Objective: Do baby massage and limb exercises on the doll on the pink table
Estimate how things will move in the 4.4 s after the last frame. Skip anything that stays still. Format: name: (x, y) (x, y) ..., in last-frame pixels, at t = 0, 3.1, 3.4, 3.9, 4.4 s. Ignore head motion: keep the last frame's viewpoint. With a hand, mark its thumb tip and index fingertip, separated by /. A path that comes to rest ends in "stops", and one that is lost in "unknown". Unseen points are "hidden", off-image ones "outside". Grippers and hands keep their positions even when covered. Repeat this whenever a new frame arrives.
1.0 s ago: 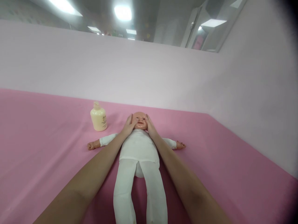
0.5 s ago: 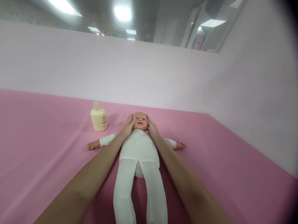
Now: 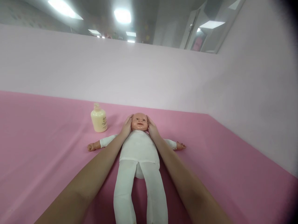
left hand: (132, 118)/(134, 114) (135, 118)/(134, 114) (131, 118)/(131, 113) (140, 123)/(133, 114) (138, 120)/(134, 114)

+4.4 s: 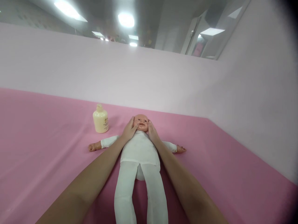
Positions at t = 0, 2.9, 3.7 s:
right hand: (150, 120)/(146, 118) (141, 126)/(147, 118) (147, 120)/(146, 118)

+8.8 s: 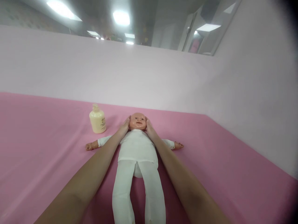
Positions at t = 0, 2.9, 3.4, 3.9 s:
left hand: (130, 116)/(131, 115) (135, 128)/(130, 115) stops
right hand: (147, 118)/(143, 115) (145, 117)/(139, 117) stops

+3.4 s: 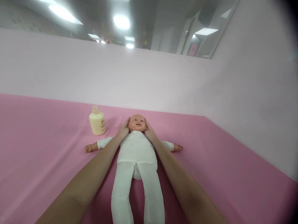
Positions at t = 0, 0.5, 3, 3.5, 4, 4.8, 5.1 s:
left hand: (132, 128)/(130, 117) (133, 129)/(130, 117) (132, 129)/(130, 117) (132, 129)/(130, 116) (134, 130)/(130, 116) (137, 125)/(132, 116) (137, 124)/(137, 116)
right hand: (144, 119)/(137, 121) (145, 119)/(137, 120) (140, 123)/(140, 118) (141, 131)/(146, 118) (140, 130)/(146, 118) (138, 126)/(146, 116) (138, 127)/(143, 116)

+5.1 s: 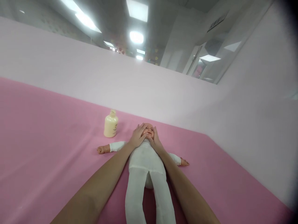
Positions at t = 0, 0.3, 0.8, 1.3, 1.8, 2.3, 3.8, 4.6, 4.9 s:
left hand: (148, 133)/(148, 125) (148, 133)/(151, 127) (118, 112)/(127, 109) (115, 109)/(127, 104) (131, 106)/(139, 100) (165, 157)/(167, 157) (152, 167)/(154, 171) (148, 156)/(153, 154) (143, 151)/(143, 143)
right hand: (148, 136)/(152, 126) (148, 137)/(149, 127) (132, 122)/(132, 110) (106, 104)/(112, 92) (125, 133)/(127, 117) (137, 164)/(132, 152) (148, 155)/(142, 149) (145, 164)/(143, 172) (151, 157)/(152, 169)

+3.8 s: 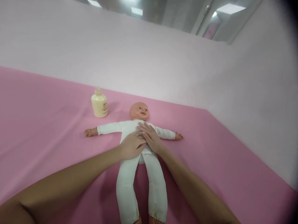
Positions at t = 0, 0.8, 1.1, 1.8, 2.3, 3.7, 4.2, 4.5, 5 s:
left hand: (145, 143)/(148, 146) (141, 133)/(147, 130) (137, 129)/(138, 121) (138, 132)/(143, 137) (137, 129)/(145, 129) (142, 136)/(149, 130) (137, 129)/(138, 120) (142, 141)/(151, 138) (137, 128)/(140, 122)
right hand: (142, 132)/(136, 127) (138, 140)/(136, 148) (144, 133)/(145, 144) (142, 132)/(139, 125) (138, 145)/(132, 146) (138, 142)/(133, 142) (147, 131)/(145, 137) (138, 138)/(132, 130) (141, 136)/(145, 125)

